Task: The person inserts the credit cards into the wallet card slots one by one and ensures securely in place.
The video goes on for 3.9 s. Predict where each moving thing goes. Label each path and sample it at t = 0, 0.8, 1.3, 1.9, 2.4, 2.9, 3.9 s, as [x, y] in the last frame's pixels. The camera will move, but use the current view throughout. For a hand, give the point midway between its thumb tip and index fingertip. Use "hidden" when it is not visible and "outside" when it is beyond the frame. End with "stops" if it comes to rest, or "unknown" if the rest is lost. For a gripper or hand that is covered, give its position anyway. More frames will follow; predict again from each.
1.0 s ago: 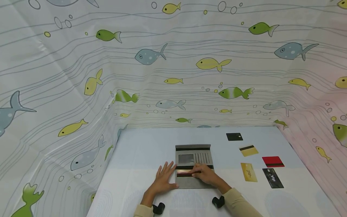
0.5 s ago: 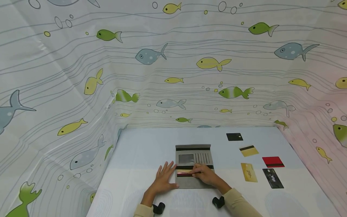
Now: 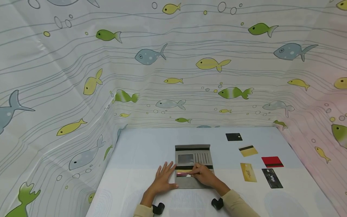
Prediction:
right hand: [187, 175] [191, 172] [227, 161] [241, 168] [242, 170] [243, 169] [244, 163]

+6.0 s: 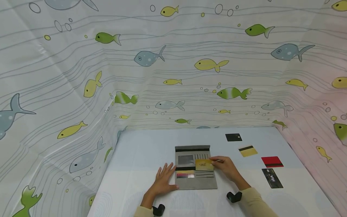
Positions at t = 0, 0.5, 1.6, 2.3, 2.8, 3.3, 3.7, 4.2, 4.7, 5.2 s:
gold VIP card: [204, 165] [204, 168] [203, 168] [203, 169] stops
right hand: [208, 162] [207, 164] [205, 165] [205, 168] [206, 171] [205, 171] [205, 172] [213, 164] [248, 148] [246, 151]

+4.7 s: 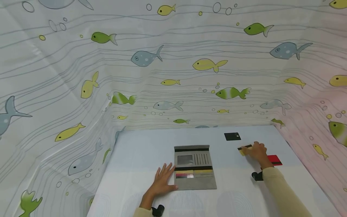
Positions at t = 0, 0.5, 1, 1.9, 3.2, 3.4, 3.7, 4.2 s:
gold card with black stripe: [247, 149] [246, 150] [242, 153] [214, 160] [203, 169] [203, 169] [203, 171] [203, 173]
right hand: [246, 147] [245, 150] [246, 148] [217, 159] [207, 167] stops

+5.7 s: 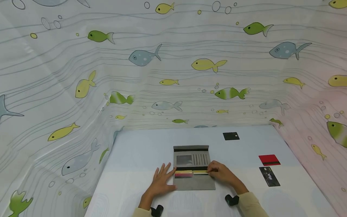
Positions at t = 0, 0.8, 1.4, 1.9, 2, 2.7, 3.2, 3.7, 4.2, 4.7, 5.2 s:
black VIP card: [269, 177] [269, 177] [269, 177] [269, 177] [269, 177] [269, 179] [268, 178] [270, 178] [245, 170] [208, 166] [201, 170]
right hand: [205, 175] [204, 177] [220, 169] [276, 178] [277, 181] [275, 185] [274, 185] [276, 182] [251, 171] [211, 165] [203, 168]

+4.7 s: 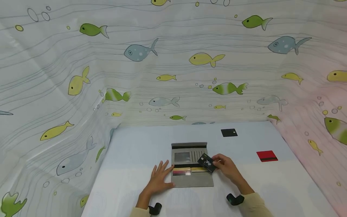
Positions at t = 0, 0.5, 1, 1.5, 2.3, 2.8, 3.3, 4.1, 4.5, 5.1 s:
black VIP card: [208, 163] [200, 166] [201, 167] [201, 164] [202, 169] [201, 169] [202, 170] [201, 173] stops
right hand: [210, 162] [201, 164] [200, 164] [202, 164] [201, 165] [200, 166] [201, 167] [202, 173] stops

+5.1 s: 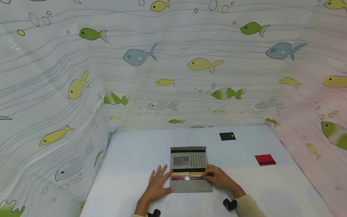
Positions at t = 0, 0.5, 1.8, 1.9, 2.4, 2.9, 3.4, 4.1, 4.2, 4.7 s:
red card with black stripe: [265, 160] [265, 160] [267, 161] [266, 161] [263, 160] [236, 156] [215, 160] [212, 160] [212, 160] [208, 160]
right hand: [201, 179] [209, 171] [267, 164] [267, 164] [269, 158] [242, 156] [219, 159] [215, 159] [214, 159] [209, 160]

